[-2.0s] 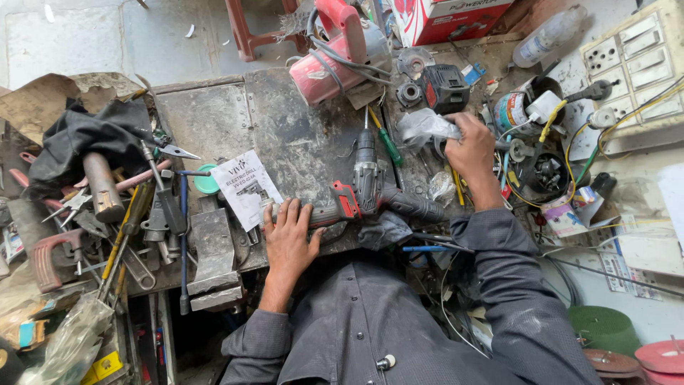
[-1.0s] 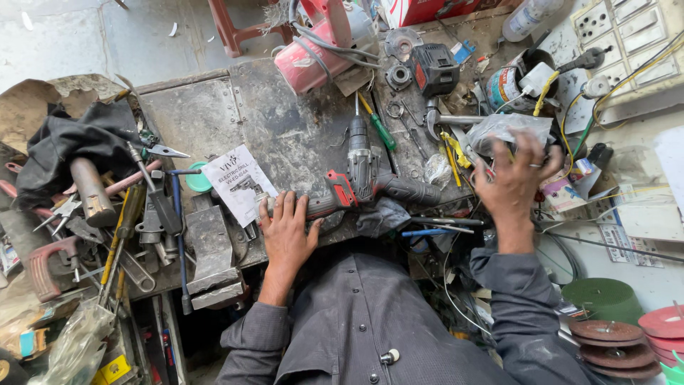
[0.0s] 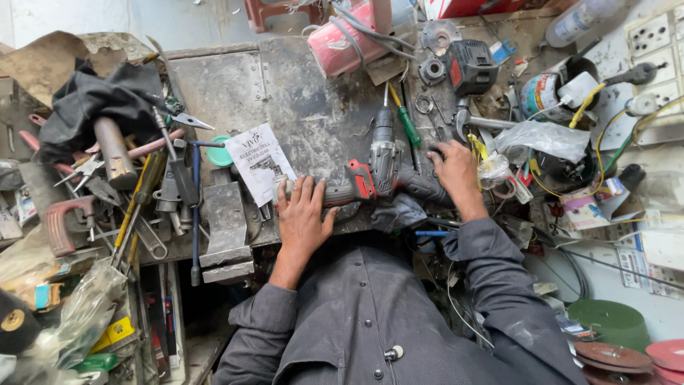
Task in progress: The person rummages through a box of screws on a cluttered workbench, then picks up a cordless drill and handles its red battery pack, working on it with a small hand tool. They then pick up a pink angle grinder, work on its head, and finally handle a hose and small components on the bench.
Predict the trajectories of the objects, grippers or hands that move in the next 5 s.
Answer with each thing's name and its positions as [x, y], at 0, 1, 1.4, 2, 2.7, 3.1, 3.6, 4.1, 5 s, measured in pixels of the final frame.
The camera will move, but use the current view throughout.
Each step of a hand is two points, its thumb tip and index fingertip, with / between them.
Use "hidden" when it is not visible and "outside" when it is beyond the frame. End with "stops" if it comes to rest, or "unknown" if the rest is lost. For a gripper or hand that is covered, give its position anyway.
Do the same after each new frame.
grey cordless drill with screwdriver bit: [384, 158] [384, 158] [384, 158] [384, 158] [384, 158] [384, 158] [396, 154] [522, 180] [444, 246]
left hand: [335, 209]/[320, 180] [335, 207]/[320, 177] [338, 206]/[326, 177] [340, 205]/[329, 175] [337, 206]/[325, 176] [342, 204]/[325, 177] [344, 204]/[325, 177] [347, 203]/[328, 177] [350, 204]/[332, 177]
right hand: [427, 152]/[433, 145] [392, 200]/[396, 192] [349, 205]/[350, 198] [352, 205]/[346, 196] [343, 205]/[343, 196] [415, 186]/[418, 159] [418, 181]/[424, 135] [515, 218]/[516, 186] [481, 290]/[474, 253]

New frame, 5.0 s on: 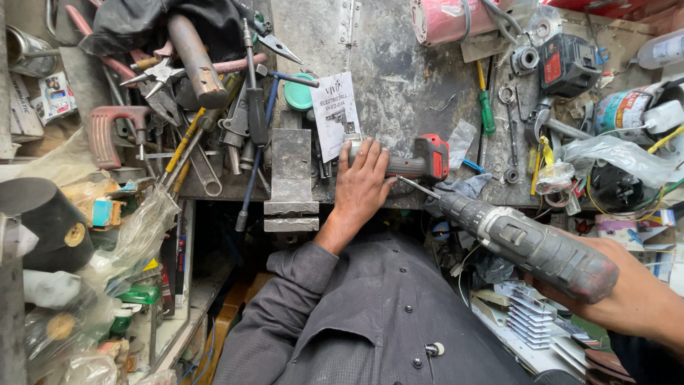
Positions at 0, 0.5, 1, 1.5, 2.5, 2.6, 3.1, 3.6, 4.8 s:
grey cordless drill with screwdriver bit: [529, 244] [519, 257] [513, 207] [501, 227] [606, 236] [606, 238] [520, 215] [350, 158] [190, 66]
red and black cordless impact driver: [406, 166] [408, 166] [408, 168] [407, 170] [397, 167] [396, 167] [396, 165] [396, 165] [386, 164]
left hand: [394, 180]/[383, 149] [395, 181]/[385, 151] [380, 179]/[385, 152] [377, 181]/[383, 153] [375, 181]/[376, 148] [376, 181]/[377, 147] [408, 226]/[408, 173] [350, 221]/[317, 162] [241, 129]/[182, 96]
right hand: [527, 290]/[523, 254] [554, 293]/[517, 215] [524, 254]/[514, 191] [522, 266]/[500, 196] [549, 286]/[554, 233] [555, 294]/[568, 250] [476, 247]/[483, 217] [450, 200]/[448, 174] [385, 182]/[386, 146]

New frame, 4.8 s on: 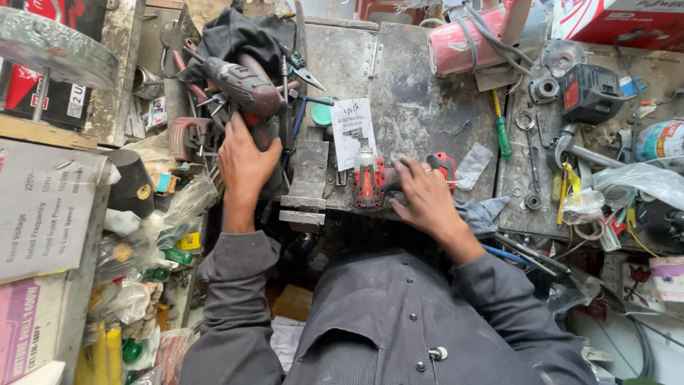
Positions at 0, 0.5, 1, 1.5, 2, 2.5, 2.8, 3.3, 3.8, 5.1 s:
red and black cordless impact driver: [398, 179] [398, 176] [408, 180] [413, 185] [413, 185] [412, 184] [414, 182] [422, 166] [408, 170] [419, 183]
small blue-handled screwdriver: hidden hidden [499, 180] [442, 181] [431, 171] [420, 175] [426, 178] [429, 191] [419, 197] [442, 201]
left hand: [276, 139]/[236, 111] [291, 147]/[234, 119] [398, 204]/[392, 170] [403, 200]/[400, 165] [405, 199]/[402, 165] [407, 198]/[403, 165] [409, 198]/[405, 164] [412, 189]/[406, 176] [415, 192]/[401, 171] [451, 195]/[443, 192]
right hand: [400, 198]/[402, 164] [399, 194]/[394, 158] [481, 180]/[478, 171] [438, 184]/[444, 171] [428, 180]/[431, 164] [425, 185]/[416, 164] [424, 183]/[425, 170] [430, 205]/[434, 196] [421, 201]/[427, 194] [452, 216]/[451, 202]

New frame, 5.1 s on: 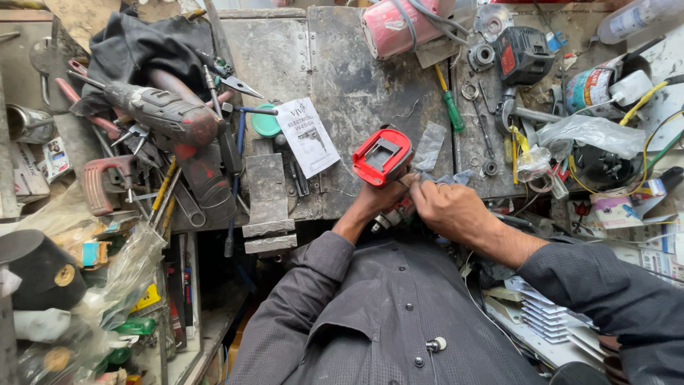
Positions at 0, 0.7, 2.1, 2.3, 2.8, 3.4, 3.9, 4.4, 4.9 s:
red and black cordless impact driver: [385, 171] [388, 173] [379, 168] [377, 164] [367, 164] [368, 171] [373, 174] [374, 177] [382, 178]
small blue-handled screwdriver: [411, 185] [424, 195] [424, 188] [431, 191] [434, 204] [422, 159] [425, 163] [423, 168] [426, 173]
left hand: [417, 175]/[409, 174] [418, 178]/[415, 171] [407, 176]/[402, 163] [401, 175]/[397, 152] [375, 160]/[376, 139] [380, 178]/[380, 148] [385, 190]/[384, 155] [380, 198]/[375, 156] [392, 199]/[388, 169]
right hand: [425, 198]/[421, 185] [417, 197]/[421, 185] [425, 185]/[421, 187] [432, 191]/[426, 191] [420, 198]/[420, 191] [414, 162]/[420, 152] [419, 169]/[425, 158] [417, 171]/[430, 169] [425, 176]/[437, 172]

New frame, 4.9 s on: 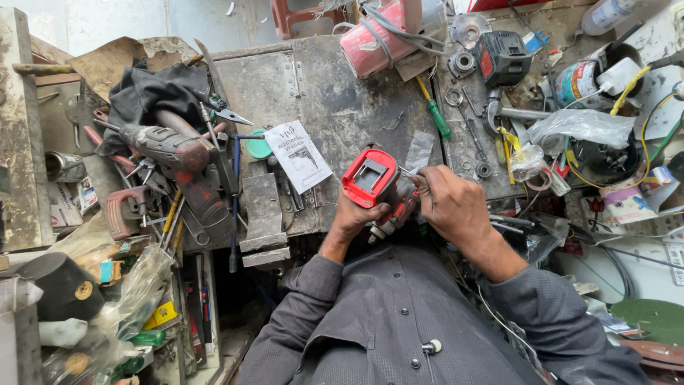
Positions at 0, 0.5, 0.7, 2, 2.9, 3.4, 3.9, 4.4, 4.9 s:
red and black cordless impact driver: [377, 188] [387, 191] [388, 191] [393, 194] stops
small blue-handled screwdriver: [415, 179] [436, 186] [442, 194] [451, 193] [450, 198] [453, 198] [439, 194] [447, 195] [451, 204]
left hand: [389, 207]/[383, 179] [401, 214]/[396, 182] [404, 214]/[397, 177] [405, 222]/[385, 156] [406, 224]/[388, 157] [406, 227]/[393, 157] [410, 231]/[387, 156] stops
right hand: [414, 182]/[425, 177] [434, 186]/[434, 189] [435, 185]/[432, 190] [443, 184]/[440, 184] [437, 191]/[438, 182] [444, 188]/[443, 192] [440, 200]/[439, 190] [440, 194]/[442, 194] [435, 196]/[436, 187]

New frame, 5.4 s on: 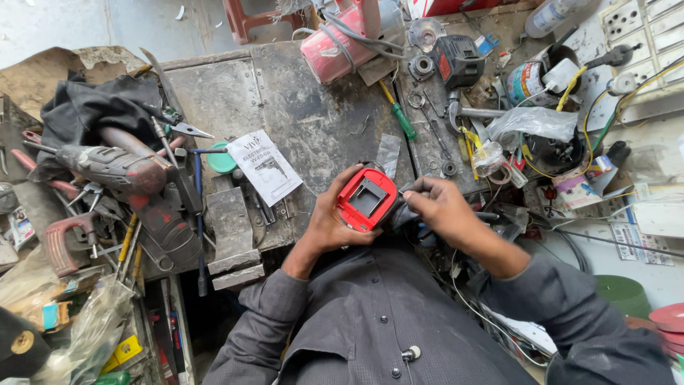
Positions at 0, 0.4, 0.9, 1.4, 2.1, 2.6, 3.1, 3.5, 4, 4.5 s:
red and black cordless impact driver: [369, 201] [374, 201] [376, 203] [377, 201] [377, 203] [378, 199] [380, 199] [383, 203] [374, 197] [361, 188]
small blue-handled screwdriver: [417, 197] [420, 197] [416, 198] [416, 203] [430, 209] [419, 200] [428, 204] [425, 202] [420, 192] [404, 225]
left hand: [378, 233]/[361, 165] [389, 231]/[361, 166] [391, 236]/[364, 167] [385, 233]/[369, 167] [388, 234]/[367, 167] [386, 232]/[370, 164] [389, 232]/[370, 164] [392, 234]/[373, 167] [387, 228]/[364, 157] [369, 214]/[346, 145]
right hand: [407, 195]/[411, 196] [415, 195]/[411, 194] [416, 205]/[416, 192] [413, 207]/[416, 200] [415, 202]/[416, 198] [413, 202]/[419, 198] [421, 196]/[426, 201] [417, 203]/[428, 202] [419, 188]/[422, 194] [393, 227]/[394, 205]

